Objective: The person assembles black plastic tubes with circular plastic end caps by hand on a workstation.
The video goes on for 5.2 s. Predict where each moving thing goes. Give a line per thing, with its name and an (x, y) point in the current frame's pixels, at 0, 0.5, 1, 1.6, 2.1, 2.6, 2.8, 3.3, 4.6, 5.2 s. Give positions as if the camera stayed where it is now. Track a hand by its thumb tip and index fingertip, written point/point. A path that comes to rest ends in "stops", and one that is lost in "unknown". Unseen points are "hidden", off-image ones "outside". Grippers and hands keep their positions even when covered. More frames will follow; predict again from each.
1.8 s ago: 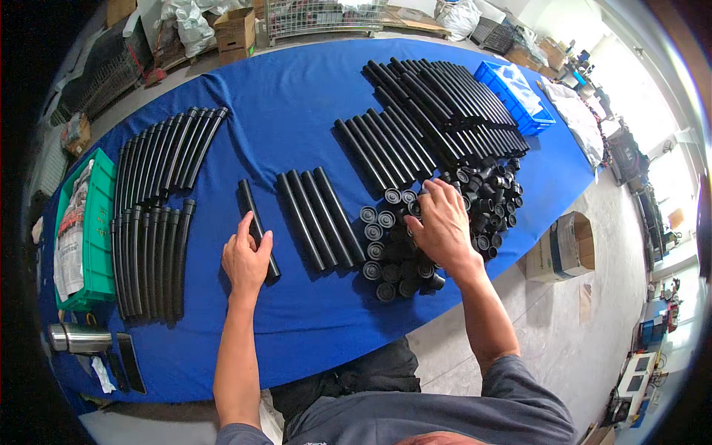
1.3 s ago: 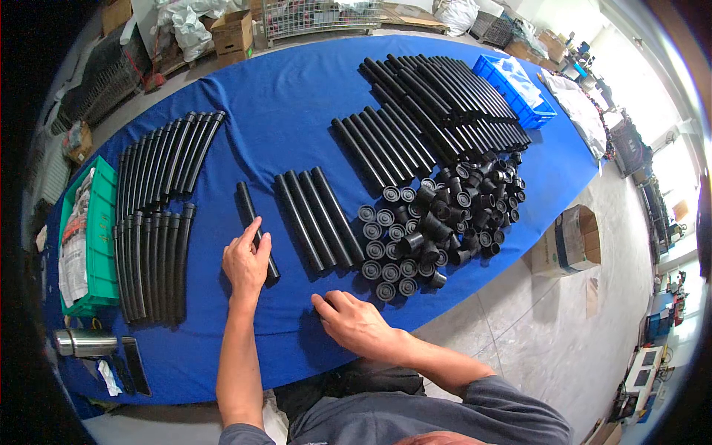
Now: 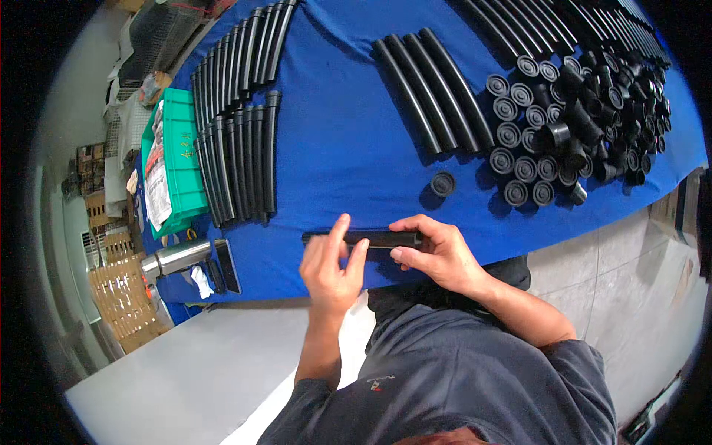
black plastic tube: (363, 239) (373, 249) (376, 248) (364, 247) (371, 248) (374, 251) (373, 256) (374, 259) (338, 196) (353, 195)
round black end cap: (443, 182) (443, 182) (443, 182) (443, 182) (443, 182) (443, 182) (443, 182) (443, 182) (451, 184) (433, 194)
left hand: (363, 240)/(350, 220) (366, 261)/(363, 237) (365, 267)/(367, 242) (333, 245)/(345, 242) (368, 259)/(367, 239) (370, 262)/(369, 238) (366, 265)/(368, 243) (368, 274)/(369, 245) (378, 199)/(364, 174) (386, 199)/(375, 178)
right hand: (395, 252)/(389, 226) (390, 261)/(386, 231) (389, 258)/(385, 234) (399, 275)/(391, 240) (394, 269)/(387, 227) (393, 263)/(384, 235) (392, 269)/(385, 240) (393, 279)/(389, 249) (456, 196)/(447, 171) (427, 212)/(429, 178)

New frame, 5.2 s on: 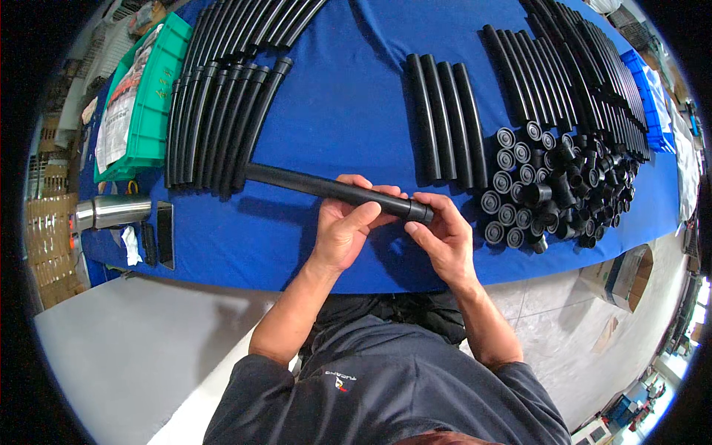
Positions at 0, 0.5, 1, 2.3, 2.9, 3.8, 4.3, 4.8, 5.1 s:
black plastic tube: (337, 191) (339, 190) (347, 184) (355, 195) (352, 198) (357, 202) stops
round black end cap: (422, 212) (420, 217) (422, 221) (423, 231) (425, 235) stops
left hand: (374, 205)/(367, 181) (374, 204)/(369, 181) (357, 190)/(356, 158) (364, 200)/(359, 174) (365, 202)/(354, 181) (357, 207)/(352, 182) (356, 206)/(349, 181) unknown
right hand: (406, 228)/(415, 196) (406, 227)/(413, 201) (405, 230)/(419, 205) (402, 231)/(413, 204) (404, 233)/(411, 210) (397, 243)/(403, 214) stops

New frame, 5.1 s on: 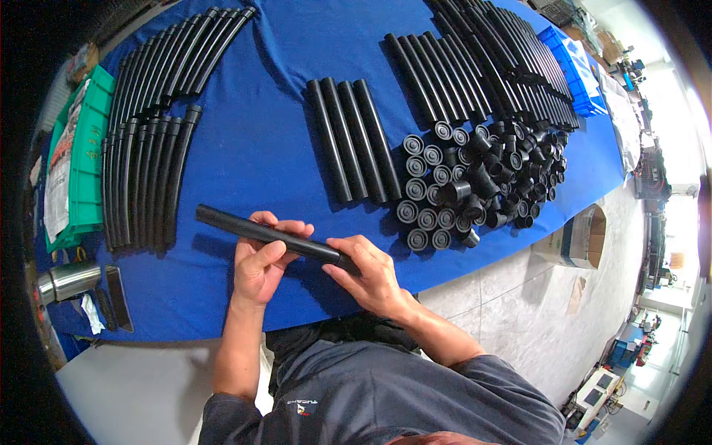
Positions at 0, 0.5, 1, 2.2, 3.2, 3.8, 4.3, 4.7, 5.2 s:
black plastic tube: (278, 238) (278, 241) (283, 240) (290, 240) (132, 184) stops
black plastic tube: (330, 139) (330, 139) (330, 139) (330, 139) (330, 139) (330, 139) (317, 147) (289, 152) (247, 213)
round black end cap: (348, 263) (350, 268) (352, 270) (366, 260) (144, 123) stops
round black end cap: (417, 239) (417, 239) (417, 239) (417, 239) (417, 239) (417, 239) (417, 239) (410, 242) (322, 239)
left hand: (280, 247)/(273, 222) (279, 247)/(273, 220) (280, 244)/(276, 220) (293, 267)/(292, 251) (142, 172)/(131, 166) (192, 159)/(185, 138) (295, 174)/(308, 141) (301, 162)/(293, 139) (259, 217)/(257, 205)
right hand: (325, 270)/(329, 240) (328, 275)/(331, 246) (329, 274)/(333, 242) (343, 264)/(339, 243) (337, 261)/(333, 229) (327, 276)/(326, 260) (404, 260)/(413, 235) (409, 255)/(412, 230) (325, 251)/(324, 221)

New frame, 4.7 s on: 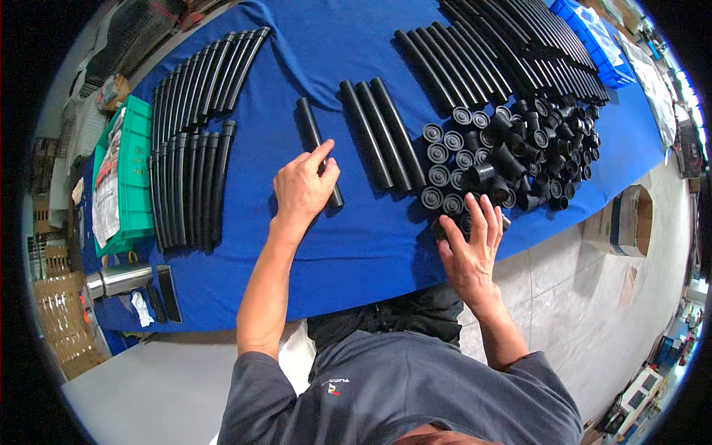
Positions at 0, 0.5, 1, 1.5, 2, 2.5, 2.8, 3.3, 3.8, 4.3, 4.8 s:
black plastic tube: (320, 151) (286, 209) (279, 212) stops
round black end cap: (441, 228) (354, 228) (344, 221) stops
round black end cap: (432, 197) (432, 197) (432, 200) (373, 209) (326, 178) stops
round black end cap: (433, 133) (433, 133) (433, 133) (433, 133) (433, 133) (435, 133) (346, 124) (322, 145) stops
round black end cap: (437, 154) (437, 154) (437, 154) (437, 154) (437, 154) (437, 154) (437, 154) (437, 154) (433, 154) (297, 163) (294, 167)
left hand: (334, 160)/(325, 140) (299, 212)/(297, 201) (291, 217)/(289, 205) (295, 215)/(294, 202) (290, 216)/(288, 205) (296, 215)/(294, 202) stops
right hand: (444, 243)/(444, 217) (360, 240)/(356, 211) (432, 214)/(425, 183) (386, 221)/(377, 191) (350, 175)/(353, 162) (437, 130)/(440, 129) (365, 126)/(362, 118) (405, 123)/(399, 112) (455, 157)/(432, 147) (313, 164)/(308, 154) (408, 138)/(407, 127)

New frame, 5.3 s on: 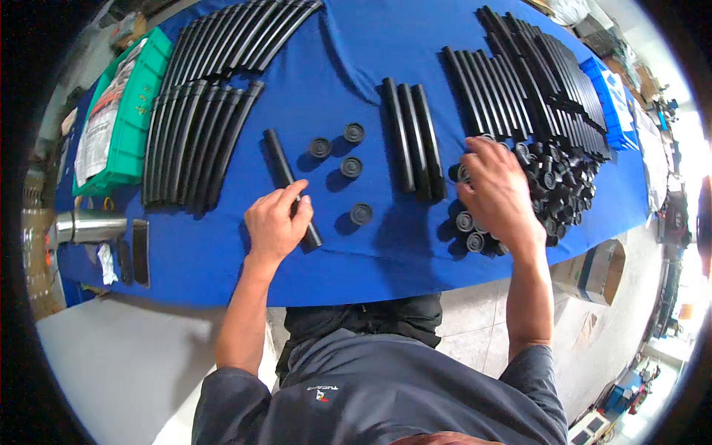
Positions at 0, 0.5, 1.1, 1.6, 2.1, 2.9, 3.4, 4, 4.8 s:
round black end cap: (465, 189) (371, 179) stops
round black end cap: hidden hidden (495, 194) (554, 214) (506, 231) hidden hidden hidden hidden
round black end cap: hidden hidden hidden hidden hidden (531, 143) (522, 150) (521, 147) (515, 149)
right hand: (465, 181)/(465, 160) (390, 181)/(385, 167) (494, 202)/(488, 190) (573, 210)/(560, 196) (498, 226)/(516, 215) (529, 148)/(533, 141) (521, 146)/(531, 146) (517, 137)/(527, 139) (518, 155)/(515, 144)

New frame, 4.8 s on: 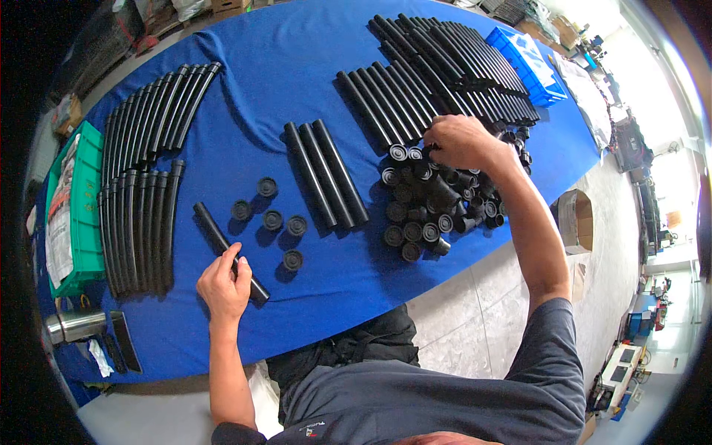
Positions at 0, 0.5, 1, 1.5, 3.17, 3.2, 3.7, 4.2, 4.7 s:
black plastic tube: (230, 253) (230, 253) (230, 253) (231, 253) (280, 325) (281, 324) (283, 324) (282, 316) (233, 320)
round black end cap: (433, 148) (440, 128) (355, 274) (345, 255) stops
left hand: (241, 259)/(238, 245) (244, 258)/(240, 244) (246, 255)/(242, 243) (246, 254)/(242, 244) (259, 344)/(254, 328) (258, 343)/(254, 327) (268, 341)/(257, 323) (267, 336)/(262, 319) (192, 330)/(193, 307)
right hand: (438, 153)/(432, 143) (431, 139)/(440, 128) (348, 287)/(348, 259) (341, 267)/(340, 228) (285, 343)/(270, 313) (285, 342)/(270, 313) (288, 341)/(273, 311) (284, 332)/(276, 309) (281, 353)/(261, 306)

